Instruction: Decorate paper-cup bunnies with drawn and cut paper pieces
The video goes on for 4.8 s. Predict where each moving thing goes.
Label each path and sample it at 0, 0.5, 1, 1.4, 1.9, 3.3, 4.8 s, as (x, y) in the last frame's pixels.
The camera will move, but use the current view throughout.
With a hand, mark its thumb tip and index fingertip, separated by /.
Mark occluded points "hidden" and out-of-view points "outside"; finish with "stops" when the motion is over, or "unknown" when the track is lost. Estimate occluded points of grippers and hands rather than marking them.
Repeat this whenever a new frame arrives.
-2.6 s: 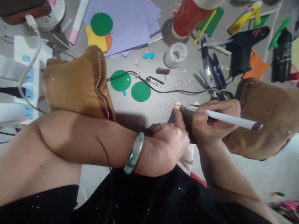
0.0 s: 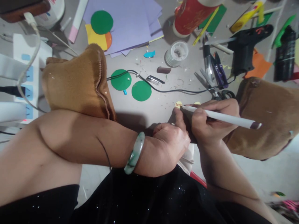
white marker with brown end: (222, 116) (223, 116) (230, 118) (283, 119) (273, 111) (251, 87) (243, 83)
right hand: (193, 108)/(198, 109) (194, 108)/(198, 109) (201, 108)/(207, 111) (264, 103)/(262, 109) (283, 94)/(256, 105) (261, 70)/(245, 82) (247, 68)/(243, 79)

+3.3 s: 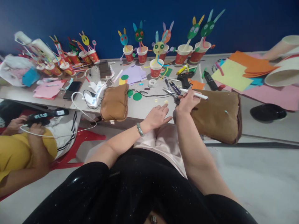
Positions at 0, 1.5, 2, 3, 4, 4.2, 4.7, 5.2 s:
white marker with brown end: (194, 94) (190, 93) (190, 93) (189, 92) (189, 95) (188, 96) (183, 96) (180, 95)
left hand: (172, 117)/(166, 111) (171, 116)/(167, 108) (171, 116)/(168, 108) (171, 115)/(168, 108) (169, 120)/(165, 113) (162, 111)/(159, 108) (145, 88)/(148, 88) (153, 92)/(152, 89)
right hand: (192, 86)/(190, 92) (187, 86)/(189, 91) (187, 87)/(188, 91) (186, 86)/(187, 92) (182, 93)/(187, 95) (180, 94)/(185, 96) (175, 93)/(179, 96) (172, 90)/(178, 94)

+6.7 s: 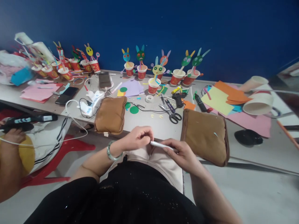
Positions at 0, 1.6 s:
left hand: (150, 140)/(152, 141) (124, 114)/(124, 111)

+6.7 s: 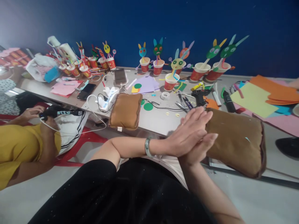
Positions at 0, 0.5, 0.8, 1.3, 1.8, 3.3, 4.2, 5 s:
yellow glue tube: (198, 86) (198, 86) (198, 86) (198, 86) (198, 86) (198, 86) hidden (205, 80)
left hand: (205, 131)/(213, 107) (204, 118)/(210, 99) (202, 146)/(205, 121) (159, 112)/(160, 111) (158, 98)/(160, 97) (163, 124)/(165, 121) (163, 113)/(166, 113) (164, 112)/(166, 113)

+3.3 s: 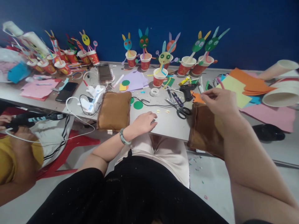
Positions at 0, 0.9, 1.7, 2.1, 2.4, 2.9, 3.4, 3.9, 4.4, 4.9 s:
yellow glue tube: (185, 81) hidden (192, 75) (193, 97) (193, 117) (186, 112) (196, 112) (196, 119) (190, 120) (186, 116)
thin yellow paper strip: hidden hidden hidden hidden (177, 107) (171, 104) (171, 98) hidden hidden hidden
small pale yellow paper cutout: (158, 111) hidden (157, 110) (159, 111) (159, 113) (154, 117) stops
left hand: (155, 122)/(156, 118) (154, 111)/(157, 110) (154, 109)/(156, 110) (161, 111)/(157, 107) (161, 113)/(158, 107) (161, 109)/(159, 108) (165, 100)/(163, 102) (180, 110)/(175, 108) (176, 107)/(171, 110) (170, 103)/(166, 109)
right hand: (202, 96)/(200, 95) (186, 78)/(187, 83) (190, 79)/(191, 75) unknown

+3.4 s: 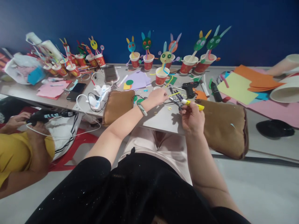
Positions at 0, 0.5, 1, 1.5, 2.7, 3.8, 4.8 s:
yellow glue tube: (194, 105) (191, 109) (187, 110) (183, 107) (186, 108) (180, 109) (178, 114)
thin yellow paper strip: (173, 95) hidden hidden hidden (168, 102) stops
left hand: (167, 98)/(165, 100) (181, 106)/(176, 104) (176, 103)/(172, 105) (171, 98)/(167, 105) (151, 96)/(153, 100) (115, 145)/(118, 142) (167, 117)/(167, 115)
right hand: (189, 98)/(189, 103) (187, 104)/(186, 105) (181, 107)/(182, 107) (190, 97)/(178, 109) (192, 97)/(181, 111) (182, 100)/(179, 110) (173, 114)/(175, 114)

